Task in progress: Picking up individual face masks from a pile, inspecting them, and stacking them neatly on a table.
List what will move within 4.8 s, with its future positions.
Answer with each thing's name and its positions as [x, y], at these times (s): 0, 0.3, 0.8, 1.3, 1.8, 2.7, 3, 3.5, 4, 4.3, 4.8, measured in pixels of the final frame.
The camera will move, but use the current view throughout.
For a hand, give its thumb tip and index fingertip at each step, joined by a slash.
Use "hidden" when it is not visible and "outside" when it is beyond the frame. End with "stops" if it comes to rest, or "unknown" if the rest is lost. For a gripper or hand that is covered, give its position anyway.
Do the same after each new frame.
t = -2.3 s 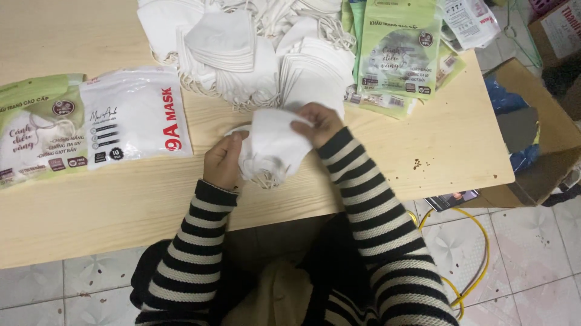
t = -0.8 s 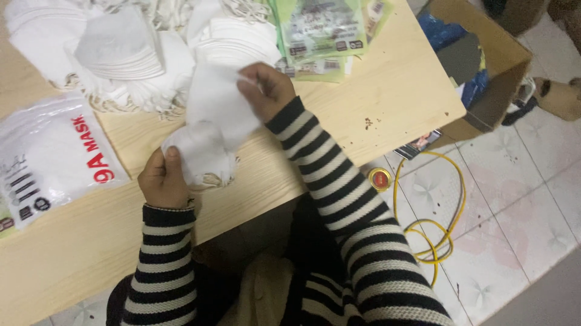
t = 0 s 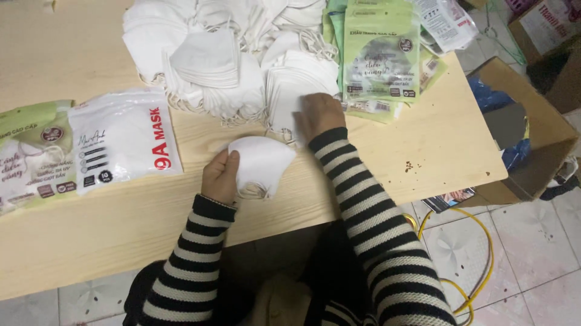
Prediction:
white face mask: [295, 101] [293, 105] [290, 111] [270, 148] [262, 160] [263, 161] hidden hidden hidden hidden hidden
white face mask: hidden hidden hidden hidden [301, 97] [292, 112] [290, 134] [262, 162] [263, 162] [262, 160] hidden
white face mask: hidden hidden hidden hidden hidden hidden hidden [297, 94] [298, 96] [291, 95] [257, 164]
right hand: [302, 112]/[307, 99] [304, 116]/[312, 94] [320, 110]/[310, 101] [292, 103]/[293, 107] [274, 136]/[272, 131] [314, 97]/[315, 97] [304, 108]/[304, 103] [270, 131]/[275, 124] [313, 107]/[320, 85] [312, 97]/[316, 95] [274, 154]/[275, 147]

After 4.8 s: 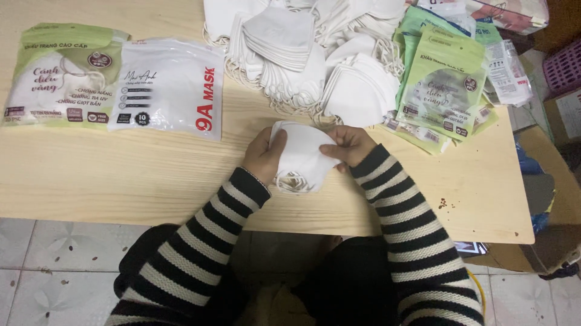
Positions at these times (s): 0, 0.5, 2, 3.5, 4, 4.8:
stack of white face masks: [300, 159] [302, 157] [305, 160] [298, 163] [286, 163] [290, 148]
white face mask: hidden hidden [358, 95] [303, 145] [260, 101] [292, 144]
left hand: [284, 130]/[287, 132] [286, 135]/[288, 132] [292, 140]/[293, 133] [285, 123]/[285, 127] [221, 98]/[229, 90] [271, 124]/[278, 121]
right hand: [320, 150]/[323, 144] [353, 121]/[380, 96] [355, 116]/[384, 91] [327, 118]/[328, 121] [288, 167]/[299, 135] [346, 123]/[364, 93]

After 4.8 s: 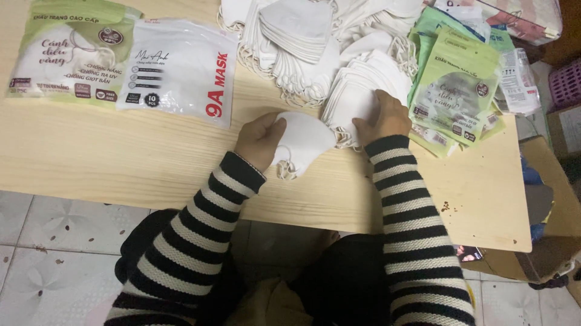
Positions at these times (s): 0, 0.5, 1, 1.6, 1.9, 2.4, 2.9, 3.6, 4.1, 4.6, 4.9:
stack of white face masks: [300, 143] [303, 144] [301, 144] [287, 130] [297, 152] [290, 150] [303, 153] [302, 146] [292, 139] [296, 151] [299, 151]
white face mask: hidden [357, 105] [353, 108] [335, 142] [318, 147] [314, 137] [308, 149] [304, 142] hidden hidden hidden
white face mask: hidden hidden hidden hidden hidden hidden hidden [354, 105] [359, 116] [315, 143] [310, 145]
left hand: [284, 117]/[290, 115] [289, 124]/[292, 118] [289, 122]/[287, 116] [269, 107]/[275, 101] [285, 119]/[295, 122] [285, 116]/[292, 110] [292, 119]/[297, 115] [287, 124]/[288, 113] [276, 118]/[276, 106] [280, 114]/[284, 113] [290, 118]/[292, 117]
right hand: [357, 122]/[377, 92] [359, 121]/[380, 90] [370, 106]/[377, 95] [353, 125]/[362, 111] [332, 133]/[337, 123] [340, 118]/[347, 116] [324, 132]/[329, 128] [365, 119]/[383, 93] [393, 100]/[401, 99] [335, 124]/[339, 120] [328, 125]/[333, 122]

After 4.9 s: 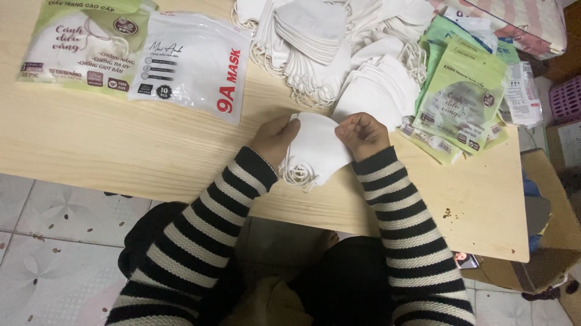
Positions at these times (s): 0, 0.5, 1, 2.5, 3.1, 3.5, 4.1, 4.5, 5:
white face mask: hidden hidden hidden [370, 105] [372, 107] [326, 141] [315, 145] hidden hidden
white face mask: hidden hidden hidden hidden hidden hidden [367, 102] [364, 110] [331, 141]
left hand: [300, 119]/[302, 118] [295, 114]/[293, 114] [301, 124]/[302, 120] [304, 125]/[299, 114] [298, 121]/[292, 109] [297, 117]/[293, 109] [301, 124]/[300, 116] [301, 124]/[297, 114] [296, 120]/[291, 117]
right hand: [337, 127]/[342, 125] [346, 128]/[349, 123] [367, 111]/[377, 104] [372, 123]/[399, 103] [403, 106]/[408, 105] [346, 132]/[352, 127] [370, 122]/[396, 102] [393, 110]/[394, 109] [350, 126]/[354, 119]

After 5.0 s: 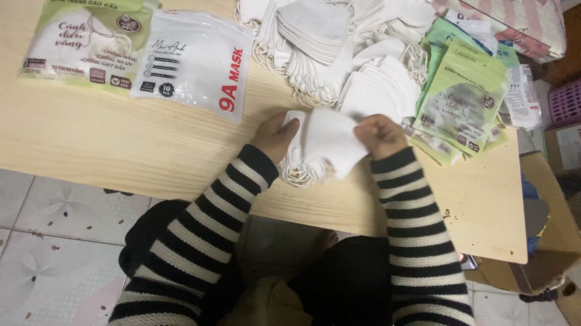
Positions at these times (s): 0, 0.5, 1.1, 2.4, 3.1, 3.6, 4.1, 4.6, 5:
stack of white face masks: [300, 152] [313, 151] [312, 150] [315, 130] [310, 136] [307, 138] [333, 132] [321, 146] [316, 156]
white face mask: [332, 141] [317, 147] hidden hidden hidden hidden hidden hidden hidden
left hand: [297, 120]/[292, 117] [302, 125]/[301, 122] [304, 121]/[296, 113] [313, 121]/[315, 101] [299, 110]/[312, 110] [307, 130]/[305, 115] [315, 127]/[313, 105] [345, 119]/[330, 106] [311, 111]/[303, 107]
right hand: [351, 127]/[355, 120] [370, 118]/[391, 99] [392, 106]/[404, 104] [306, 149]/[322, 121] [306, 149]/[310, 143] [320, 150]/[318, 113] [342, 141]/[345, 125] [306, 156]/[315, 135] [320, 163]/[325, 135]

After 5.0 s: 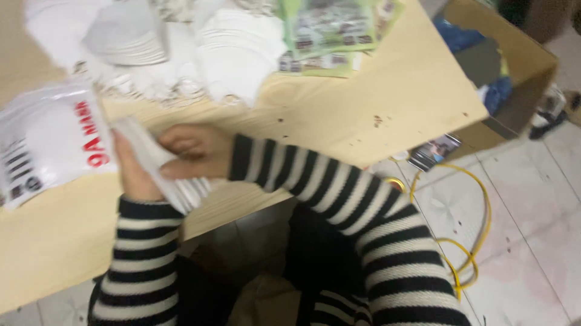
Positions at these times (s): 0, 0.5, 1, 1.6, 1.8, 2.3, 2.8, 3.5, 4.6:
stack of white face masks: [163, 168] [179, 158] [178, 157] [181, 157] [179, 159] [185, 157] [177, 159] [183, 158] [184, 157]
left hand: [102, 138]/[127, 128] [66, 181]/[103, 163] [116, 139]/[154, 125] [142, 123]/[176, 113] [138, 125]/[173, 115] [145, 120]/[174, 111] [135, 118]/[174, 109] [142, 121]/[174, 111] [143, 117]/[169, 110]
right hand: [161, 175]/[152, 145] [189, 149]/[174, 131] [186, 175]/[170, 149] [181, 167]/[164, 148] [181, 178]/[163, 149] [184, 160]/[163, 149] [186, 153]/[154, 116] [180, 161]/[165, 134] [190, 145]/[167, 132]

